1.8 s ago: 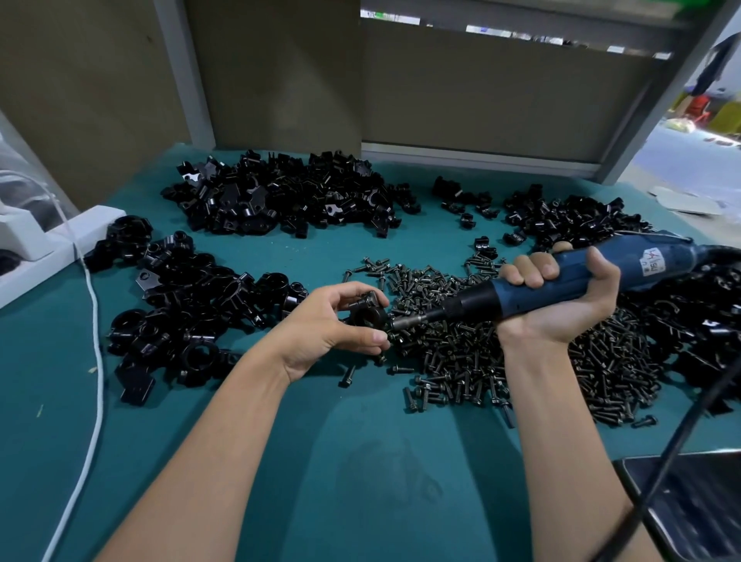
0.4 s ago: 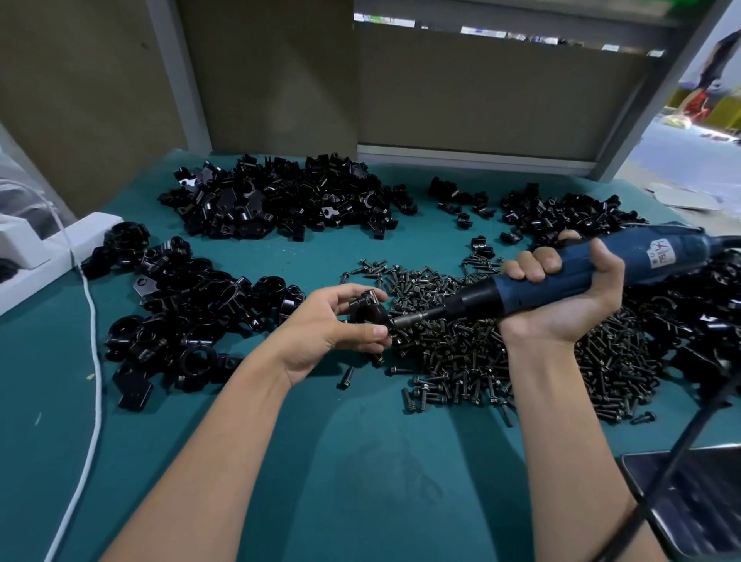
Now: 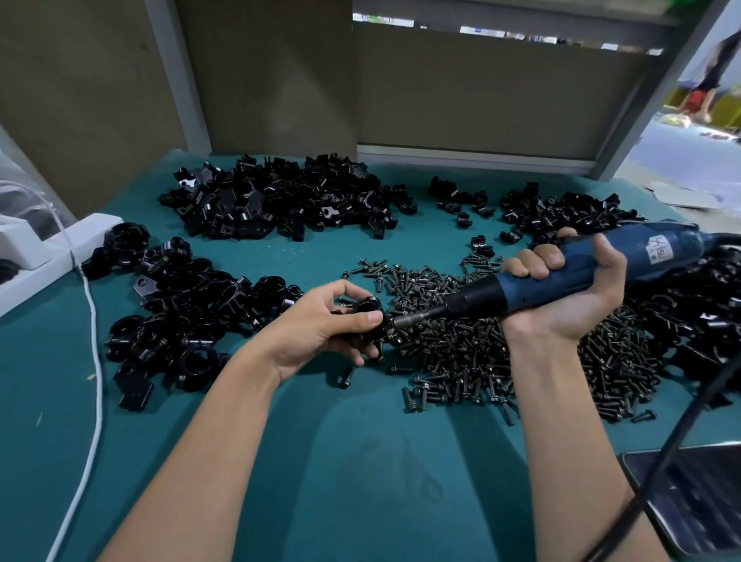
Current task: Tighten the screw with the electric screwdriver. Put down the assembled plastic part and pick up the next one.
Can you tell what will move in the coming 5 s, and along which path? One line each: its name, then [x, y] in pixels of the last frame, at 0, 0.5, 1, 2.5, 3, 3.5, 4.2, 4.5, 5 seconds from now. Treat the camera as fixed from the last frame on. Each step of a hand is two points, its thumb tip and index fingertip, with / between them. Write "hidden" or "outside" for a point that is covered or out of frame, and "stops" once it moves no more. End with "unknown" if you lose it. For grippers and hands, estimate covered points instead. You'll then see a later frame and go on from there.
blue electric screwdriver: [570, 272] [555, 283] [556, 286] [560, 290] [571, 276] [493, 307] [446, 439] stops
black plastic ring clamp assembly: [364, 317] [368, 313] [367, 305] [374, 309] [368, 301] [327, 272] [346, 286] [341, 278] [326, 272]
left hand: [381, 320]/[373, 304] [386, 284]/[388, 296] [409, 304]/[402, 293] [420, 322]/[411, 292] [405, 310]/[403, 288] [346, 267]/[346, 257] [377, 299]/[377, 274] [368, 281]/[366, 260] [344, 266]/[347, 256]
right hand: [584, 240]/[561, 236] [589, 248]/[564, 251] [592, 254]/[570, 258] [602, 259]/[575, 263] [611, 240]/[585, 242] [441, 370]/[474, 322] [367, 262]/[374, 262] [362, 248]/[364, 256] [381, 311]/[369, 306]

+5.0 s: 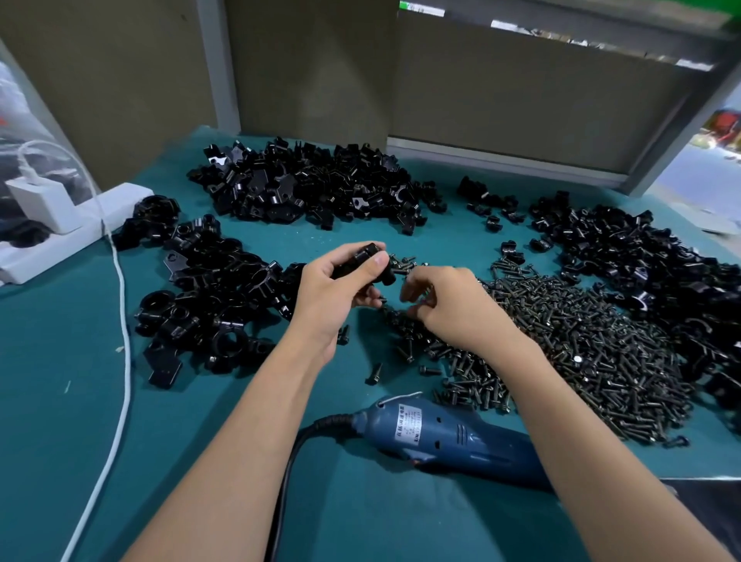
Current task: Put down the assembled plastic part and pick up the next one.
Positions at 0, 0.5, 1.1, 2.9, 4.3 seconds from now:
blue electric screwdriver: [472, 445] [472, 445] [472, 445] [610, 271] [597, 292]
black plastic ring clamp assembly: [364, 264] [373, 271] [391, 279] [385, 287] [399, 304]
left hand: [383, 260]/[386, 250] [397, 269]/[398, 257] [424, 285]/[424, 264] [423, 303]/[422, 283] [433, 331]/[432, 301]
right hand: [412, 309]/[402, 304] [405, 329]/[409, 322] [417, 270]/[425, 262] [624, 233]/[616, 242] [617, 260]/[608, 267]

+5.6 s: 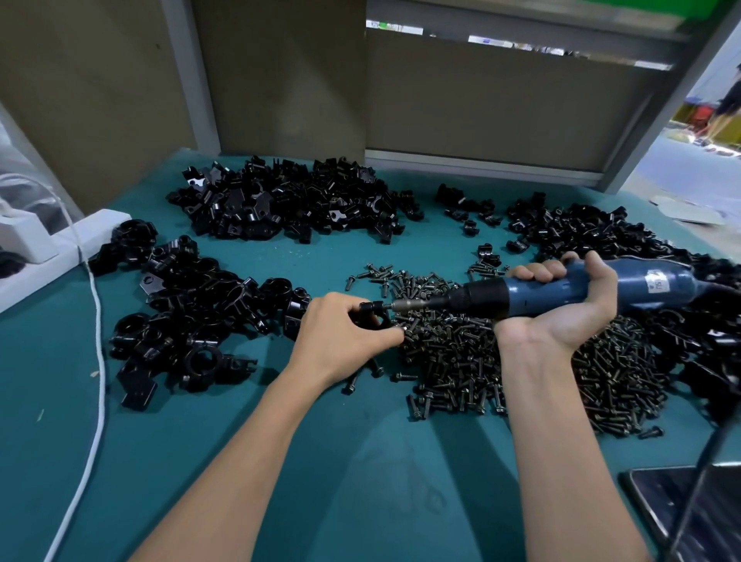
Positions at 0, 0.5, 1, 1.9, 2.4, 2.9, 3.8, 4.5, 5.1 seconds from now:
blue electric screwdriver: [562, 290] [561, 289] [560, 288] [555, 291] [557, 288] [585, 287] [583, 278] [578, 284] [517, 335]
black plastic ring clamp assembly: [369, 315] [366, 310] [367, 313] [373, 324] [375, 325] [385, 332] [382, 325] [383, 326] [332, 278]
left hand: [402, 332]/[372, 342] [396, 330]/[373, 334] [392, 333]/[358, 339] [392, 330]/[355, 343] [393, 329]/[363, 344] [435, 344]/[386, 341] [420, 328]/[380, 333] [422, 333]/[380, 337] [350, 257]/[348, 281]

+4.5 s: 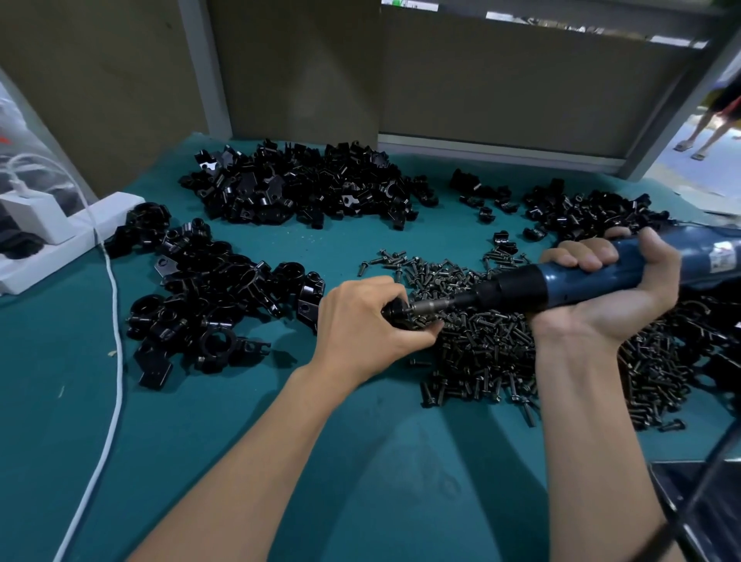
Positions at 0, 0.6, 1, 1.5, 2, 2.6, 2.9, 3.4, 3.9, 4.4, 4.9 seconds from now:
blue electric screwdriver: [602, 271] [540, 322] [463, 465] stops
black plastic ring clamp assembly: [397, 312] [346, 263] [373, 279] [387, 289] [392, 278] [390, 268] [365, 264] [370, 266] [389, 280] [399, 279] [399, 287]
dark metal screw: hidden hidden hidden hidden hidden hidden hidden hidden hidden [417, 346] [423, 269]
left hand: [437, 320]/[394, 322] [364, 241]/[361, 266] [399, 273]/[405, 274] [420, 297]/[421, 281] [411, 283]/[405, 278] [396, 252]/[399, 242] [363, 241]/[374, 233] [365, 246]/[377, 238] [388, 257]/[403, 250] [403, 271]/[404, 249] [418, 288]/[417, 261]
right hand: [630, 232]/[611, 236] [494, 401]/[516, 336] [416, 428]/[420, 371] [413, 253]/[418, 259] [402, 289]/[397, 262] [409, 260]/[404, 243] [415, 297]/[411, 293] [439, 399]/[418, 374] [420, 381]/[419, 379] [421, 344]/[412, 343] [432, 272]/[425, 264]

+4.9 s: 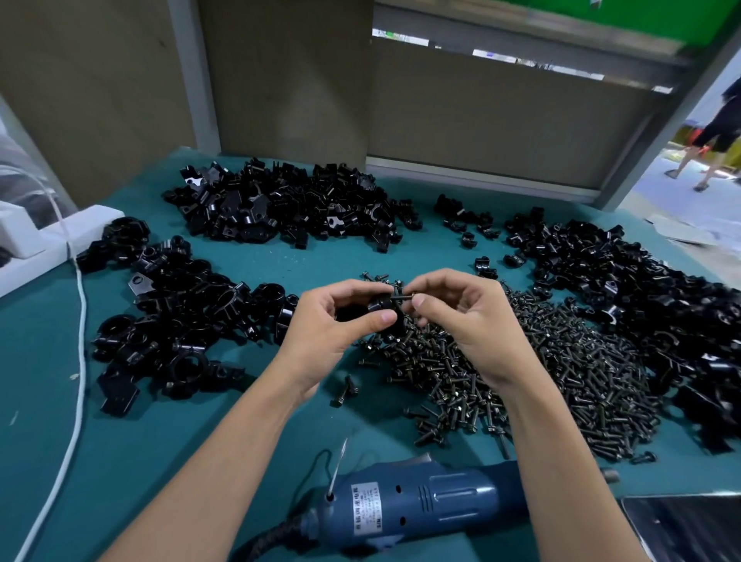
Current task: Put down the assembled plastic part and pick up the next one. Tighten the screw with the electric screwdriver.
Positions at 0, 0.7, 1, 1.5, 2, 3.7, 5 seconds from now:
blue electric screwdriver: [438, 499] [438, 499] [432, 499] hidden hidden hidden [553, 319]
black plastic ring clamp assembly: [377, 315] [350, 302] [347, 300] hidden hidden hidden [371, 339]
dark metal screw: [402, 298] [359, 272] hidden hidden hidden hidden hidden
left hand: [396, 317]/[396, 289] [356, 281]/[363, 278] [378, 288]/[374, 293] unknown
right hand: [411, 301]/[403, 293] [411, 376]/[405, 374] [390, 541]/[406, 467] unknown

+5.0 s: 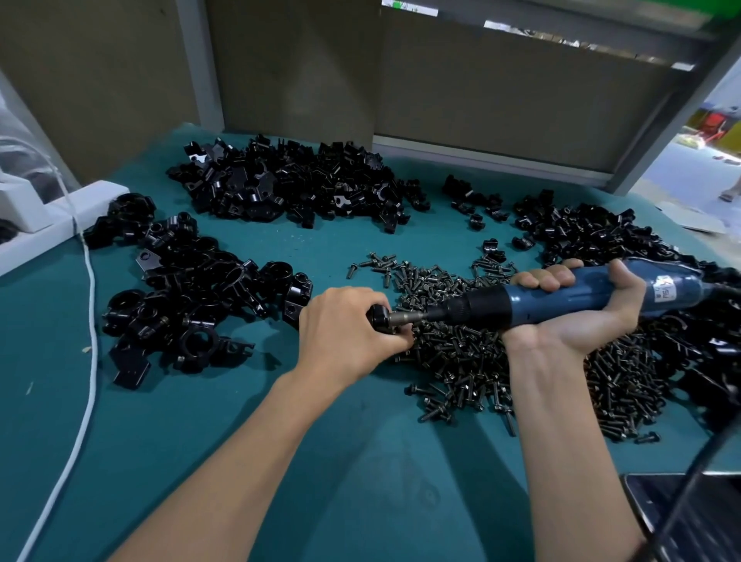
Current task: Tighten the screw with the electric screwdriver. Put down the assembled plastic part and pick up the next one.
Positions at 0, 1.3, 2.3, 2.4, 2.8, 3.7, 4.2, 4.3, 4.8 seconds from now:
blue electric screwdriver: [565, 299] hidden hidden hidden hidden [456, 444] stops
black plastic ring clamp assembly: [380, 317] [327, 272] hidden hidden hidden hidden hidden hidden hidden
black plastic clamp half with tab: hidden hidden hidden [391, 218] [388, 229] [379, 260] [383, 267] stops
left hand: [410, 326]/[388, 328] [365, 249]/[333, 259] [399, 235]/[393, 233] [404, 218]/[388, 213] [394, 217]/[383, 197] [386, 269]/[380, 260] [393, 275]/[387, 265] [390, 274]/[384, 264] [398, 277]/[392, 266]

